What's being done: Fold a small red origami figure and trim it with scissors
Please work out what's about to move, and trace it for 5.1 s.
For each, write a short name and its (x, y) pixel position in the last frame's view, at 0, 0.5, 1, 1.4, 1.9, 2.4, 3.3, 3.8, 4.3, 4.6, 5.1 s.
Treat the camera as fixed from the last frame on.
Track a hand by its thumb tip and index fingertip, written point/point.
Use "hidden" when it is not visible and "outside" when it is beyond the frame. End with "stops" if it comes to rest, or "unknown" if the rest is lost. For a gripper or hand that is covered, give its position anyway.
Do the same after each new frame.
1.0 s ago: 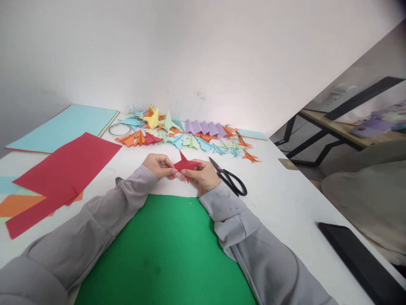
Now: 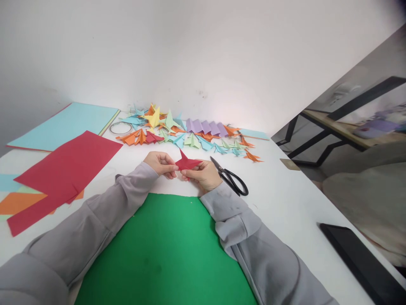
left hand: (184, 169)/(174, 166) (184, 166)/(174, 165) (184, 167)/(174, 165) (182, 165)/(168, 157) (186, 171)/(172, 159) (185, 169)/(170, 158) (185, 171)/(172, 160) (185, 170)/(172, 160) (182, 168)/(178, 158) (183, 168)/(178, 156) (184, 171)/(179, 160)
right hand: (180, 171)/(182, 167) (181, 172)/(182, 166) (180, 171)/(182, 167) (181, 171)/(182, 167) (180, 172)/(181, 169) (181, 168)/(182, 171) (180, 171)/(180, 177) (179, 171)/(181, 176) (182, 169)/(184, 172) (183, 168)/(185, 171) (180, 170)/(181, 172)

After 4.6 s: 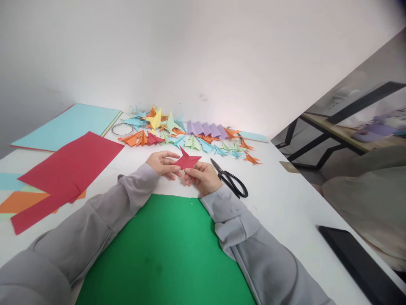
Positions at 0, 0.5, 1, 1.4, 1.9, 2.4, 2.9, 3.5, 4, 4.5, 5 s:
small red origami figure: (187, 161) (187, 163) (188, 162) (188, 160) (186, 161) (188, 161) (188, 159) (184, 161) (184, 167) (179, 164) (178, 162)
left hand: (184, 169)/(179, 157) (185, 172)/(180, 161) (181, 168)/(182, 158) (176, 161)/(181, 155) (185, 173)/(181, 157) (182, 165)/(181, 158) (177, 150)/(180, 153) (185, 172)/(182, 160) (182, 161)/(184, 156) (186, 174)/(181, 158) (184, 173)/(179, 158)
right hand: (184, 169)/(186, 173) (181, 171)/(182, 174) (185, 170)/(184, 175) (186, 166)/(187, 173) (183, 167)/(184, 173) (184, 167)/(184, 170) (185, 164)/(187, 169) (183, 166)/(186, 174) (189, 162)/(195, 173) (182, 169)/(185, 173) (178, 172)/(182, 174)

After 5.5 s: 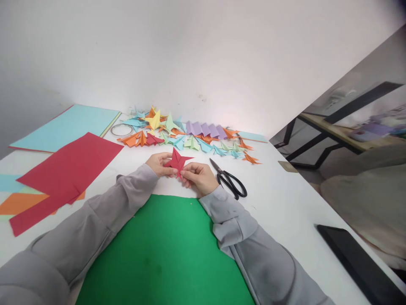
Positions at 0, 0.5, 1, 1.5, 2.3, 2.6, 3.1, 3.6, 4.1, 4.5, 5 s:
left hand: (180, 174)/(179, 158) (177, 173)/(178, 153) (180, 172)/(179, 157) (180, 166)/(177, 163) (181, 166)/(179, 162) (183, 171)/(179, 166) (183, 169)/(177, 167) (184, 167)/(177, 166) (184, 168)/(177, 166) (185, 169)/(177, 166) (184, 166)/(177, 163)
right hand: (178, 172)/(182, 173) (177, 175)/(181, 174) (177, 175)/(182, 173) (175, 173)/(179, 165) (182, 165)/(183, 165) (181, 167)/(184, 166) (181, 167)/(186, 167) (182, 166)/(187, 168) stops

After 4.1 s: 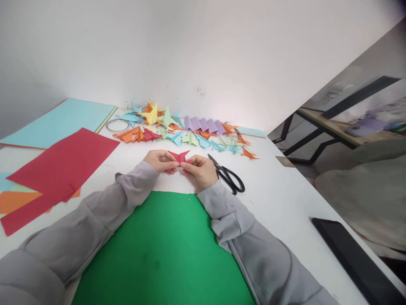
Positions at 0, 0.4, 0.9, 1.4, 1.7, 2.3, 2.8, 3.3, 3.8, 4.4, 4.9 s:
right hand: (179, 164)/(186, 165) (180, 163)/(187, 164) (180, 163)/(187, 164) (181, 162)/(187, 164) (180, 164)/(186, 164) (180, 164)/(186, 163) (179, 164)/(186, 158) (179, 163)/(186, 154) (178, 165)/(186, 151) stops

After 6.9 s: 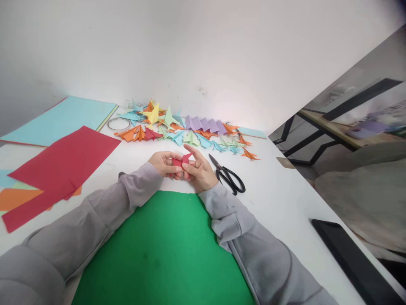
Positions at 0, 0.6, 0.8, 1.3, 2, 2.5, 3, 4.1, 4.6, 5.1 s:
small red origami figure: (182, 161) (180, 160) (182, 158) (180, 156) (181, 153) stops
left hand: (186, 172)/(181, 159) (186, 167)/(179, 150) (184, 163)/(175, 144) (184, 161)/(172, 158) (183, 161)/(181, 157) (180, 159)/(176, 155) (181, 161)/(177, 154) (184, 161)/(178, 156) stops
right hand: (182, 163)/(184, 145) (184, 160)/(186, 147) (186, 156)/(189, 147) (181, 162)/(191, 156) (181, 161)/(185, 159) (178, 164)/(179, 163) (182, 163)/(179, 162) (181, 161)/(186, 161) stops

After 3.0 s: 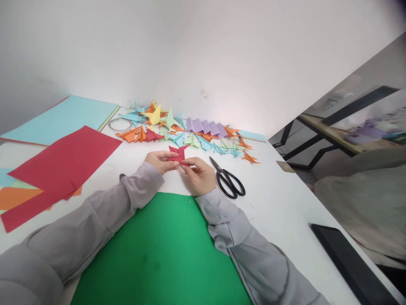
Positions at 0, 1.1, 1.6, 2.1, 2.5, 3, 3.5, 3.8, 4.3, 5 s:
right hand: (182, 165)/(180, 163) (182, 163)/(187, 163) stops

